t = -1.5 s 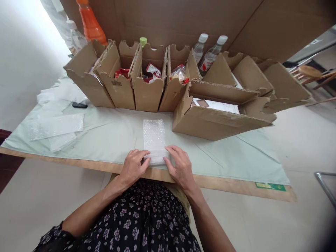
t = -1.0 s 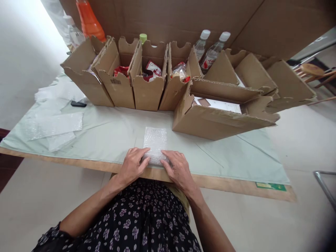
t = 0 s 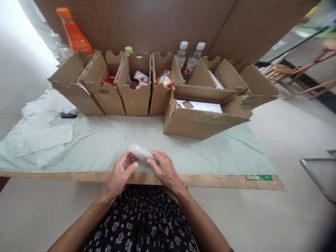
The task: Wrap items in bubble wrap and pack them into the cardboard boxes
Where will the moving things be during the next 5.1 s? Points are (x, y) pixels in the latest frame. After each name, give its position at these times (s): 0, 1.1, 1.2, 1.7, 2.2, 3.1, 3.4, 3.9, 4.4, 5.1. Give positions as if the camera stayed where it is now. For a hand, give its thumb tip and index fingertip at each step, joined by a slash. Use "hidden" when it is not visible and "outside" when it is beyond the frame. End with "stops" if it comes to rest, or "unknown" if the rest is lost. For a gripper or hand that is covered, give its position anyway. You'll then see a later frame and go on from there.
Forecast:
bubble wrap sheet: (142, 153) (272, 102) (265, 108) (232, 108) (229, 113) (245, 121) (198, 129) (232, 132) (228, 134) (222, 135)
cardboard box with white carton: (202, 115) (202, 115) (202, 115) (202, 115) (202, 115) (209, 119) (169, 122) (209, 126) (213, 120) (213, 116)
left hand: (138, 161)/(136, 151) (219, 119)/(229, 119) (218, 120)/(223, 121) (202, 117)/(210, 119) (203, 93)/(212, 91) (174, 151)/(163, 119) (147, 150)/(133, 125) (180, 128)/(174, 111) (182, 116)/(177, 102) (196, 131)/(192, 116)
right hand: (148, 158)/(144, 153) (278, 100)/(282, 101) (268, 106)/(274, 107) (235, 105)/(235, 100) (256, 105)/(248, 107) (221, 148)/(241, 131) (187, 156)/(205, 137) (214, 152)/(236, 142) (205, 154)/(231, 144) (192, 157)/(211, 145)

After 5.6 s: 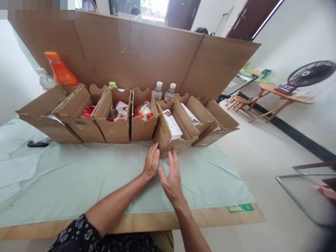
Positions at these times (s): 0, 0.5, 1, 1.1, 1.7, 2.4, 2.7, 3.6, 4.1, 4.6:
cardboard box with white carton: (173, 129) (164, 117) stops
cardboard box with rice cracker bag: (144, 115) (144, 115) (144, 115) (144, 115) (144, 115) (144, 115) (144, 115) (139, 118) (179, 188) (147, 146)
left hand: (158, 149)/(160, 143) (157, 148)/(159, 143) (157, 149)/(157, 144) (156, 150)/(156, 144) (158, 151)/(156, 143) (158, 152)/(156, 143) (158, 153)/(155, 142) (155, 178)/(159, 168) (120, 201)/(116, 175) (121, 170)/(114, 152)
right hand: (161, 167)/(168, 150) (163, 151)/(164, 139) (199, 128)/(197, 128) (197, 126)/(195, 128) (194, 129)/(192, 130) (194, 130)/(190, 120) (173, 125)/(174, 126) (147, 129)/(144, 132) (223, 226)/(234, 199) (158, 163)/(163, 157)

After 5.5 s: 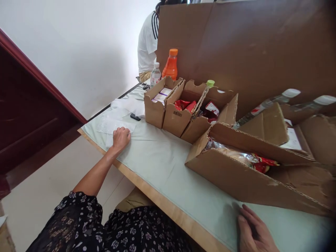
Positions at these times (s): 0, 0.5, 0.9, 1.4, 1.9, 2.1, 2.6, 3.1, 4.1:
bubble wrap sheet: (116, 127) (170, 178) (212, 211) (210, 213) (207, 215) (206, 205) (202, 225) (198, 227) (196, 202)
left hand: (129, 134)/(131, 133) (189, 200)/(193, 199) (194, 205)/(205, 204) (189, 202)/(201, 200) (185, 201)/(194, 199) (183, 182)/(190, 173) (189, 184)/(194, 181) (187, 240)/(206, 238) (191, 229)/(198, 219)
right hand: (240, 215)/(238, 208) (218, 210)/(210, 191) (253, 232)/(268, 223) (231, 224)/(231, 207) (241, 235)/(243, 245) (238, 218)/(237, 216) outside/(235, 238) outside (207, 233)/(198, 221)

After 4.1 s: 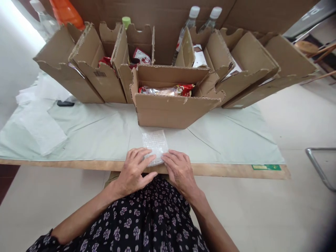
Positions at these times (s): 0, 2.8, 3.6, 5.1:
cardboard box with rice cracker bag: (172, 99) (172, 99) (199, 123) (162, 101)
bubble wrap sheet: (155, 147) (192, 109) (213, 132) (172, 92)
left hand: (154, 167)/(156, 157) (135, 133)/(127, 115) (159, 153)/(146, 125) (160, 166)/(164, 146)
right hand: (167, 161)/(160, 158) (239, 108)/(241, 100) (222, 139)/(226, 124) (186, 93)/(186, 77)

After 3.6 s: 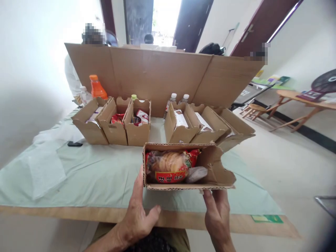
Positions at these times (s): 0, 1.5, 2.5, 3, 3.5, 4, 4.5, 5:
cardboard box with rice cracker bag: (183, 167) (154, 148) (159, 114) stops
bubble wrap sheet: (196, 174) (163, 138) (161, 112) stops
cardboard box with dark red pouch: (139, 122) (139, 122) (139, 122) (138, 121) (166, 171) (171, 159) (168, 143) (168, 143)
bubble wrap sheet: (45, 172) (45, 172) (45, 172) (45, 172) (45, 172) (45, 172) (45, 172) (61, 171)
left hand: (153, 196)/(142, 168) (155, 214)/(157, 188) (165, 166)/(168, 153) (123, 184)/(128, 179) (124, 184)/(114, 166) (144, 181)/(138, 163) (103, 177)/(106, 170) (83, 179)/(88, 178)
right hand: (202, 182)/(203, 168) (171, 142)/(171, 130) (174, 147)/(172, 145) (145, 129)/(142, 127) (201, 180)/(202, 169) (182, 179)/(186, 174) (184, 177)/(187, 168) (185, 177)/(185, 173)

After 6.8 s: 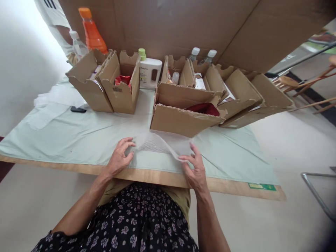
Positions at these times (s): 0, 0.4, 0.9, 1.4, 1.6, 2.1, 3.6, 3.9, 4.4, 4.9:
bubble wrap sheet: (159, 145) (164, 155) (164, 164) (167, 162) (165, 161) (163, 154) (140, 140) (139, 145) (143, 149) (145, 158)
left hand: (131, 152)/(136, 146) (139, 156)/(142, 142) (135, 166)/(140, 158) (141, 162)/(142, 157) (142, 157)/(142, 153) (139, 154)/(136, 155) (134, 154)/(134, 141) (135, 164)/(139, 156) (136, 152)/(137, 146) (144, 160)/(142, 157)
right hand: (183, 160)/(178, 158) (189, 172)/(182, 173) (190, 180)/(187, 180) (189, 176)/(186, 175) (190, 170)/(188, 170) (183, 154)/(184, 153) (152, 160)/(143, 153) (149, 157)/(141, 157) (148, 161)/(143, 158) (151, 166)/(154, 151)

